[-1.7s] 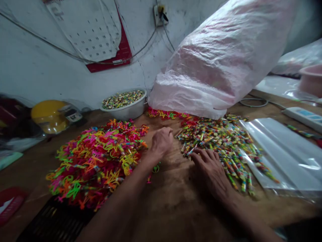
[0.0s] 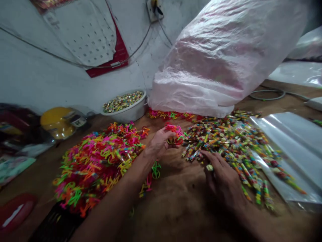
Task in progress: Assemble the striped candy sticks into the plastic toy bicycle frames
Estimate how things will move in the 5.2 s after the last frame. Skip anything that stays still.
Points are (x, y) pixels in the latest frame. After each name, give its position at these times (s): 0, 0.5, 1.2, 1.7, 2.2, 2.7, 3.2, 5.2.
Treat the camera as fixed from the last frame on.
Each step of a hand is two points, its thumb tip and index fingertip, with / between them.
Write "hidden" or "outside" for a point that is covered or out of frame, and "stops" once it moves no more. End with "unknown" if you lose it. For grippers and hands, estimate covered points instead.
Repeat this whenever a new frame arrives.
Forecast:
bunch of plastic toy bicycle frames: (175, 134) (177, 182) (172, 177) (166, 179) (171, 170) (178, 187) (182, 196) (177, 183)
striped candy stick: hidden hidden hidden (177, 199) (180, 185) (193, 189) (194, 195) (193, 191)
striped candy stick: (209, 168) (205, 186) (216, 182) (184, 211) (187, 200) (217, 197) (222, 210) (231, 214)
left hand: (178, 133)/(179, 131) (185, 183)/(188, 177) (175, 176)/(173, 174) (176, 180)/(180, 181) (176, 170)/(180, 173) (182, 187)/(184, 192) (186, 196)/(193, 207) (182, 182)/(182, 194)
right hand: (207, 167)/(202, 151) (186, 178)/(188, 187) (197, 180)/(203, 188) (186, 205)/(180, 183) (181, 194)/(175, 176) (197, 190)/(192, 187) (201, 203)/(196, 194) (211, 199)/(209, 179)

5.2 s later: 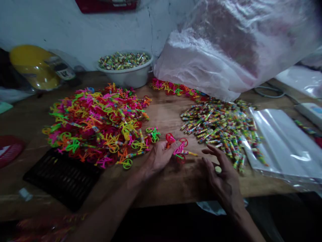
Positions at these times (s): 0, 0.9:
striped candy stick: (218, 170) (189, 154)
right hand: (204, 160)/(205, 147) (197, 160)/(194, 155)

